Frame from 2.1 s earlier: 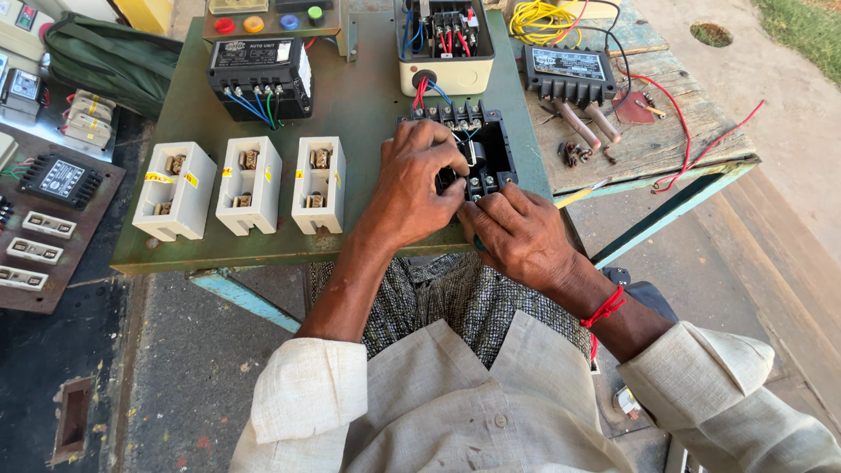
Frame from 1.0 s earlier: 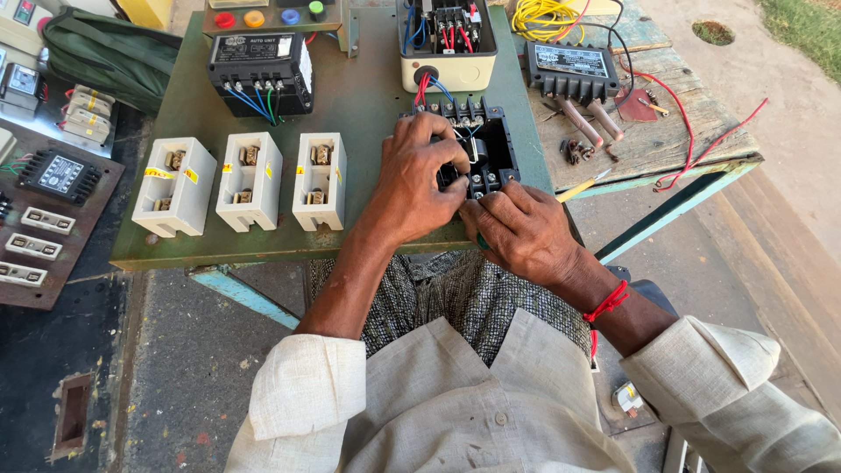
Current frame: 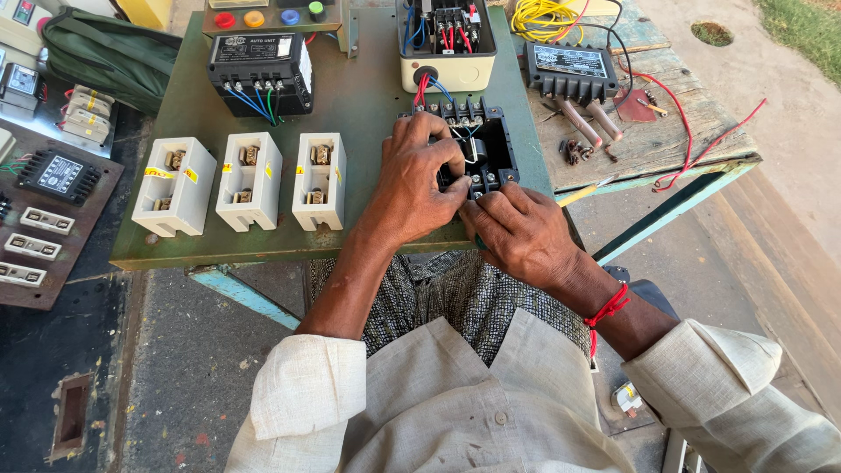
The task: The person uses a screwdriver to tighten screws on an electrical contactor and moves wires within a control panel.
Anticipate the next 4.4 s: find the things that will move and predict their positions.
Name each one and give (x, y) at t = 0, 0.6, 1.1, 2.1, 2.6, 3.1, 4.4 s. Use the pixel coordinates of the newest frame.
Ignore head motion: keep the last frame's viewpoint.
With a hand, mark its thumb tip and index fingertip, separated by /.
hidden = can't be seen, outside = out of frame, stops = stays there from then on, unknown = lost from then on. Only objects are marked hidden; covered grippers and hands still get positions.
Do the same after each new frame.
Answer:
green-handled screwdriver: (561, 202) (562, 204) (560, 203) (562, 200) (569, 206) (613, 166) (691, 132)
small metal contact plate: hidden hidden hidden hidden hidden (541, 144) (634, 142)
left hand: (465, 187)/(454, 179) (464, 188)/(453, 179) (467, 186)/(449, 180) (459, 189)/(451, 183) (460, 187)/(455, 176) (543, 152)/(537, 144) (617, 122)/(632, 113)
right hand: (482, 238)/(463, 206) (485, 243)/(464, 203) (486, 242)/(464, 204) (480, 234)/(465, 208) (477, 224)/(476, 209) (589, 151)/(594, 136) (671, 122)/(676, 114)

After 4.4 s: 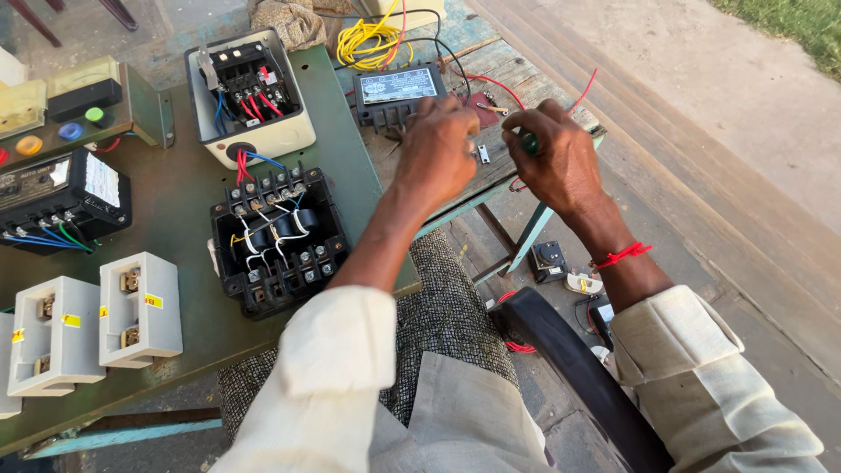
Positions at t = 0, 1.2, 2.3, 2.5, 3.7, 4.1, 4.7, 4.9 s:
green-handled screwdriver: (530, 143) (199, 205) (174, 219) (165, 224) (73, 248) (118, 219) (97, 234) (97, 232)
left hand: (463, 146)/(475, 133) (223, 279)/(217, 253) (251, 271)/(247, 260) (248, 271)/(243, 261) (250, 270)/(247, 258) (222, 246)/(236, 226) (241, 244)/(255, 246) (237, 232)/(245, 239)
right hand: (508, 138)/(510, 128) (165, 218)/(181, 213) (154, 252)/(141, 228) (134, 263)/(133, 236) outside/(75, 208) outside/(89, 162) outside/(48, 199) (1, 134)/(84, 173)

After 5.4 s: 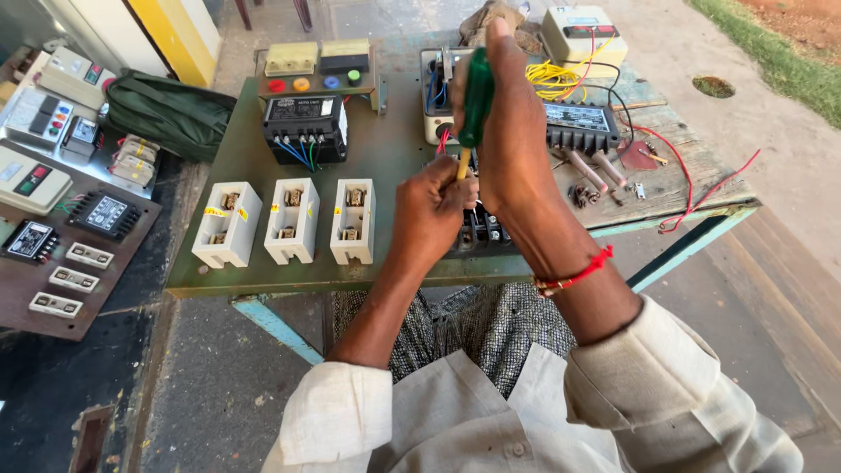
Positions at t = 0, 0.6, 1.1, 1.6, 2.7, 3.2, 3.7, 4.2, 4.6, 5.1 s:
left hand: (470, 179)/(469, 183) (474, 184)/(481, 188) (468, 180)/(476, 185) (465, 183)/(477, 181) (461, 196)/(464, 194) (465, 194)/(466, 190) (467, 188)/(454, 182) (470, 199)/(464, 185) (464, 211)/(465, 198) (453, 224)/(456, 216)
right hand: (508, 37)/(464, 95) (511, 25)/(453, 115) (498, 24)/(452, 104) (525, 54)/(461, 97) (442, 157)/(449, 157) (442, 170)/(444, 146) (445, 170)/(450, 152) (451, 165)/(454, 150) (452, 165)/(454, 154) (461, 166)/(462, 151)

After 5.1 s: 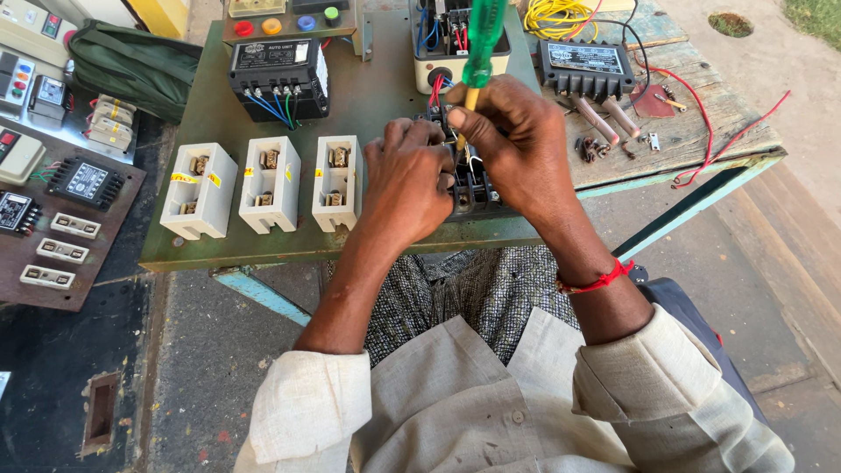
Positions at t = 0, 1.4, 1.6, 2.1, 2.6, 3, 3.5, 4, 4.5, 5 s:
green-handled screwdriver: (476, 72) (560, 85) (681, 80) (674, 110) (676, 92) (677, 115) stops
left hand: (444, 185)/(447, 176) (518, 138)/(525, 123) (615, 135)/(625, 127) (629, 124)/(624, 117) (624, 104)/(630, 104) (464, 143)/(475, 134) (452, 217)/(441, 174) (445, 214)/(448, 187) (449, 220)/(453, 196) (452, 220)/(452, 196)
right hand: (450, 117)/(450, 99) (560, 107)/(548, 124) (680, 98)/(665, 95) (680, 127)/(677, 123) (678, 100)/(683, 91) (534, 150)/(524, 135) (464, 175)/(453, 171) (471, 181)/(452, 173) stops

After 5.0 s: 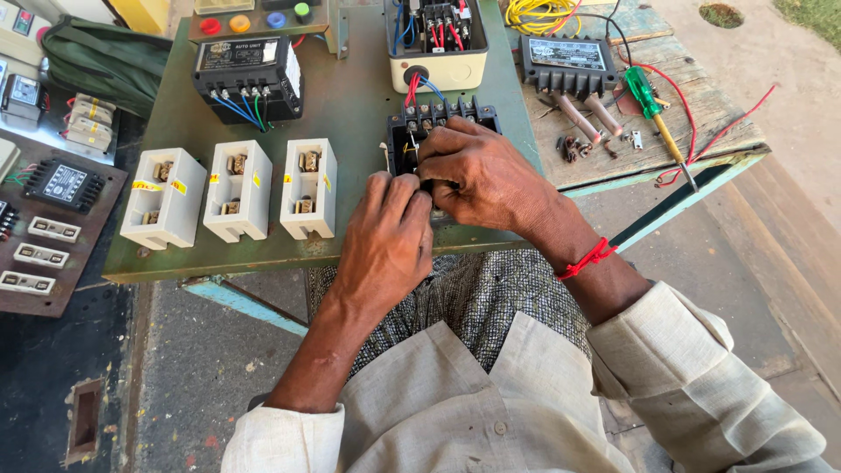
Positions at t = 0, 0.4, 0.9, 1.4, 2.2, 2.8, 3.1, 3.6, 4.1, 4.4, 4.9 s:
green metal control panel with mounted components: (339, 133) (339, 133) (339, 133) (339, 133) (339, 133) (339, 133) (339, 133) (339, 133) (339, 133) (331, 126) (282, 92)
small metal contact plate: hidden hidden hidden (454, 175) hidden hidden hidden hidden (652, 130) stops
left hand: (424, 227)/(422, 203) (427, 231)/(424, 209) (441, 240)/(430, 235) (438, 170)/(442, 171) (486, 168)/(491, 153) (440, 188)/(457, 167) (445, 187)/(465, 163) (515, 263)/(520, 160) (483, 249)/(521, 169) (483, 250)/(522, 168) (441, 214)/(475, 130)
right hand: (442, 184)/(424, 177) (442, 183)/(424, 174) (443, 186)/(427, 181) (460, 193)/(457, 173) (581, 153)/(569, 150) (642, 115)/(645, 106) (636, 116)/(639, 108) (625, 140)/(615, 144) (540, 201)/(552, 237) (547, 199)/(545, 226) (510, 175)/(497, 200)

